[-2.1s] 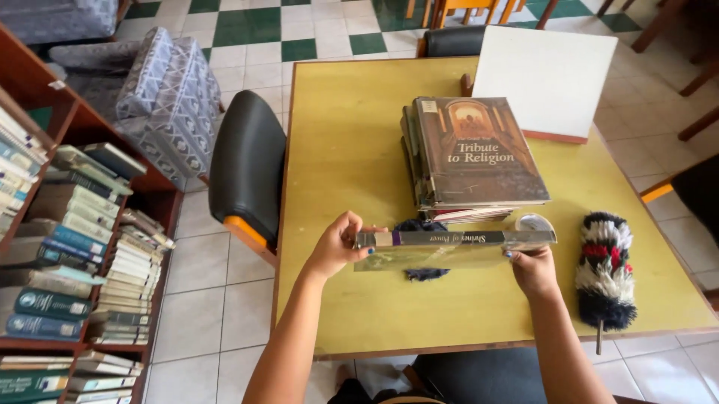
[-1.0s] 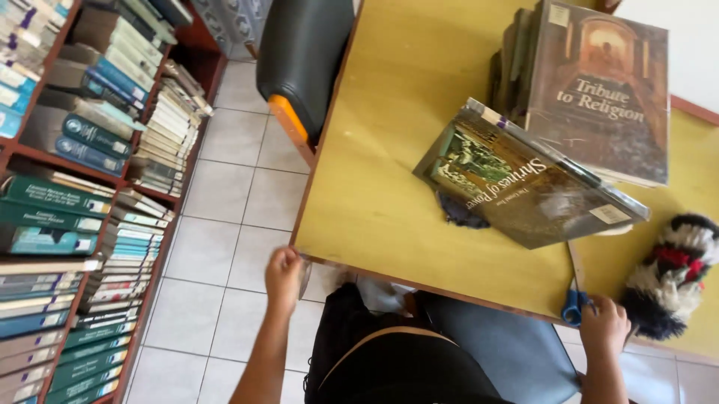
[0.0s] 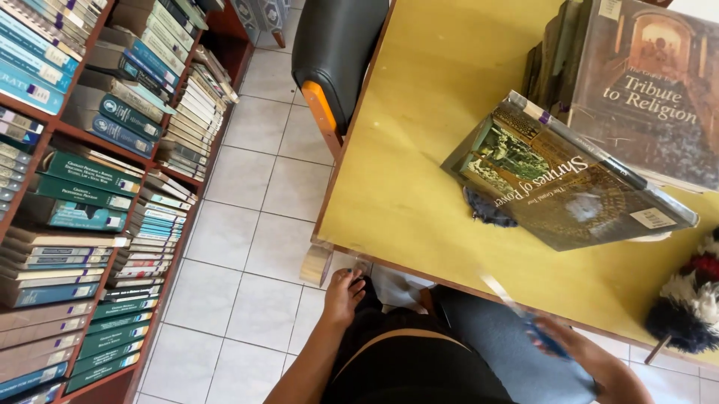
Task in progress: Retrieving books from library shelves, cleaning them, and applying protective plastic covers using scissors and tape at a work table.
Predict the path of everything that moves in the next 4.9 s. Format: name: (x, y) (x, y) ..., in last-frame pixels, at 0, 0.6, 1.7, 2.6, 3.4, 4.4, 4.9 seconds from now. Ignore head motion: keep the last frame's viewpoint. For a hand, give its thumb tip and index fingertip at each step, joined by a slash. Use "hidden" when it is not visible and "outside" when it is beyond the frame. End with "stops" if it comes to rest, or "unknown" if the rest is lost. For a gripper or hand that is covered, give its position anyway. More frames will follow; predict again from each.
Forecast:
blue-handled scissors: (528, 321) (417, 283) (485, 253) (490, 251) stops
short piece of clear tape: hidden (346, 263) (383, 258) (538, 144) (541, 125) (527, 122) hidden
left hand: (350, 271)/(351, 271) (360, 270)/(351, 271) (390, 258)/(388, 253) (551, 157)/(541, 144) (534, 131)/(527, 127) (531, 133)/(519, 119) (528, 134)/(541, 120)
right hand: (550, 331)/(530, 326) (429, 290)/(425, 292) (505, 280)/(504, 258) (556, 150)/(554, 140) (564, 112)/(556, 98) (540, 123)/(539, 114) (646, 153)/(654, 139)

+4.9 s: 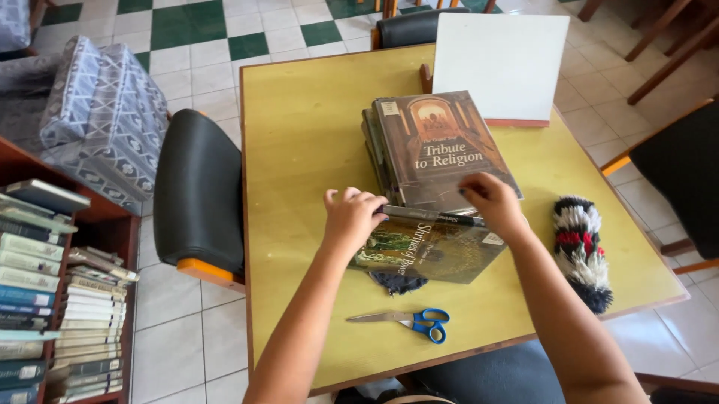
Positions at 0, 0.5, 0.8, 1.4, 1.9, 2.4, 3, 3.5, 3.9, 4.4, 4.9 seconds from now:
Shrines of Power book: (429, 242) (429, 245) (426, 248) (423, 313) (424, 315) (406, 286) (290, 314) (361, 317) stops
blue-handled scissors: (409, 320) (409, 320) (409, 320) hidden hidden (461, 324) (511, 304) (499, 301) (492, 301) (492, 302) (505, 309)
left hand: (381, 218)/(384, 204) (377, 219)/(376, 207) (375, 224)/(372, 212) (361, 338)/(365, 321) (374, 350)/(373, 335) (340, 296)/(335, 280) (224, 357)/(227, 359) (348, 392)/(346, 398) outside outside outside
right hand: (462, 195)/(461, 184) (523, 233)/(521, 221) (505, 248)/(510, 223) (504, 357)/(490, 333) (470, 363)/(479, 358) (483, 353)/(479, 328) (529, 331)/(531, 321) (520, 327)/(525, 311) (508, 320)/(515, 304) (518, 329)/(518, 315) (523, 327)/(522, 321)

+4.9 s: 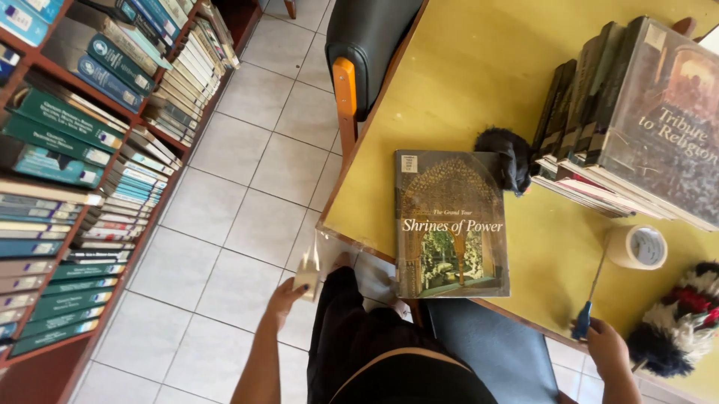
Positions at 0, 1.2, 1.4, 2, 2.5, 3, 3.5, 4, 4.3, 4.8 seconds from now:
blue-handled scissors: (588, 301) (352, 315) (351, 315) (376, 328) (446, 298) (357, 248) (348, 234) (341, 238) (399, 231) (498, 270)
clear tape roll: (307, 278) (292, 311) (291, 312) (288, 327) (341, 289) (349, 285) (352, 276) stops
left hand: (307, 282)/(305, 276) (295, 297)/(292, 285) (294, 297)/(292, 286) (290, 307)/(298, 300) (347, 274)/(350, 271) (351, 287)/(334, 253) (355, 268)/(334, 254) (325, 256)/(314, 248) (314, 241)/(310, 223) (314, 239)/(315, 234)
right hand: (579, 325)/(578, 320) (364, 324)/(363, 320) (362, 323)/(360, 319) (387, 340)/(384, 330) (421, 318)/(419, 299) (358, 272)/(366, 256) (363, 248)/(373, 244) (372, 243)/(371, 239) (399, 257)/(414, 251) (472, 289)/(484, 286)

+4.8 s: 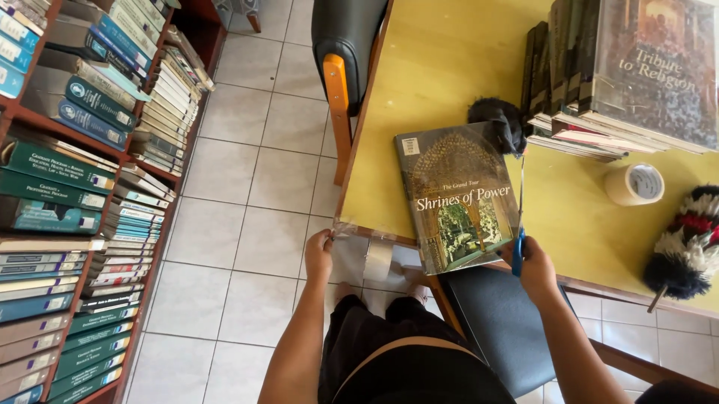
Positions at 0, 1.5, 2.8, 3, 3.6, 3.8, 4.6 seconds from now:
Shrines of Power book: (458, 198) (458, 198) (458, 198) (458, 198) (458, 198) (464, 194) (549, 209)
blue-handled scissors: (519, 227) (402, 276) (535, 224) (581, 237) (605, 236) stops
strip of clear tape: (343, 229) (338, 255) (360, 296) (393, 279) (428, 230) (406, 235) (594, 172)
left hand: (333, 236)/(333, 231) (330, 275)/(324, 263) (357, 301)/(365, 281) (395, 278)/(397, 271) (416, 234)/(418, 233) (392, 239)/(398, 237) (549, 178)/(556, 180)
right hand: (497, 251)/(507, 247) (417, 285)/(426, 290) (544, 245)/(540, 237) (589, 263)/(596, 258) (460, 280)/(450, 249) (441, 261)/(429, 256) (569, 302)/(591, 262)

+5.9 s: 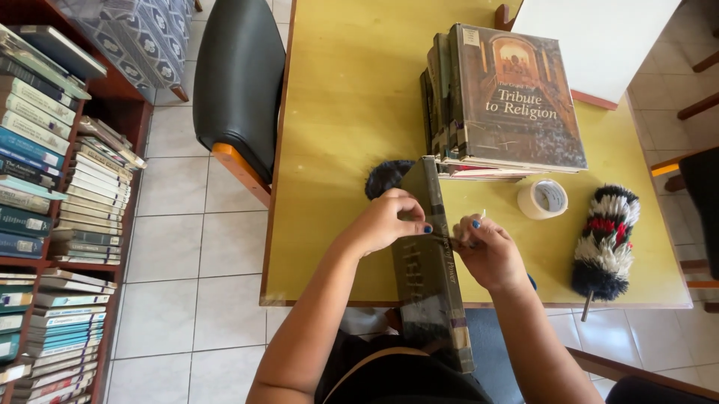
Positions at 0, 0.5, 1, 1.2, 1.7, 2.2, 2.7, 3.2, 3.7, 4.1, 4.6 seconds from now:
Shrines of Power book: (434, 264) (434, 264) (434, 264) (429, 264) (428, 262) (432, 263) (387, 272) (378, 273) (378, 278) stops
strip of clear tape: (443, 236) (439, 231) (439, 232) (440, 233) (436, 231) (442, 233) (386, 241) (355, 250) hidden hidden hidden
left hand: (431, 229)/(422, 223) (424, 228)/(419, 214) (428, 229)/(417, 219) (430, 228)/(419, 217) (427, 229)/(416, 215) (424, 230)/(414, 222) (363, 243)/(362, 231) (347, 245)/(336, 238) (340, 258)/(328, 253) (339, 262)/(320, 257) (331, 271)/(330, 277)
right hand: (474, 224)/(468, 241) (479, 218)/(472, 237) (474, 217)/(475, 237) (475, 218)/(478, 238) (472, 222)/(470, 240) (463, 228)/(466, 240) (408, 235)/(404, 249) (365, 246)/(373, 263) (349, 292)/(349, 253) (347, 299)/(355, 256) (383, 275)/(388, 249)

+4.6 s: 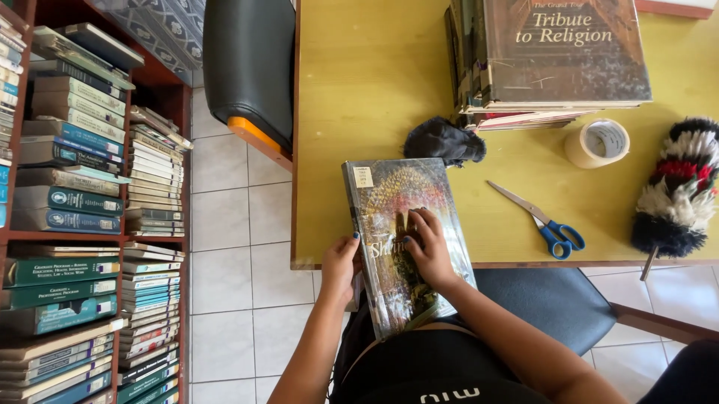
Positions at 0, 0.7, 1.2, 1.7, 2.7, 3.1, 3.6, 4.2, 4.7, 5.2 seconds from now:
Shrines of Power book: (407, 245) (478, 230) (449, 236) (422, 226) (446, 229) stops
blue-handled scissors: (544, 223) (544, 223) (544, 223) (544, 223) (560, 242) (510, 235) (466, 289) (405, 351) (396, 360) (388, 374)
clear tape roll: (346, 287) (346, 287) (346, 287) (347, 289) (348, 292) (349, 300) (351, 330) (347, 354) (350, 348) (351, 370)
left hand: (355, 235)/(356, 241) (473, 208)/(476, 223) (434, 218)/(421, 206) (370, 207)/(369, 207) (348, 306)/(336, 294) (347, 305)/(338, 305) (351, 324)/(341, 318) (347, 341)/(341, 327) (350, 327)/(347, 322) (343, 350)/(348, 338)
right hand: (407, 236)/(411, 210) (504, 225)/(482, 206) (481, 243)/(459, 242) (526, 229)/(524, 219) (574, 266)/(567, 258) (533, 255)/(521, 241) (496, 286)/(476, 273) (437, 334)/(443, 334) (429, 340)/(432, 334) (421, 353)/(422, 347)

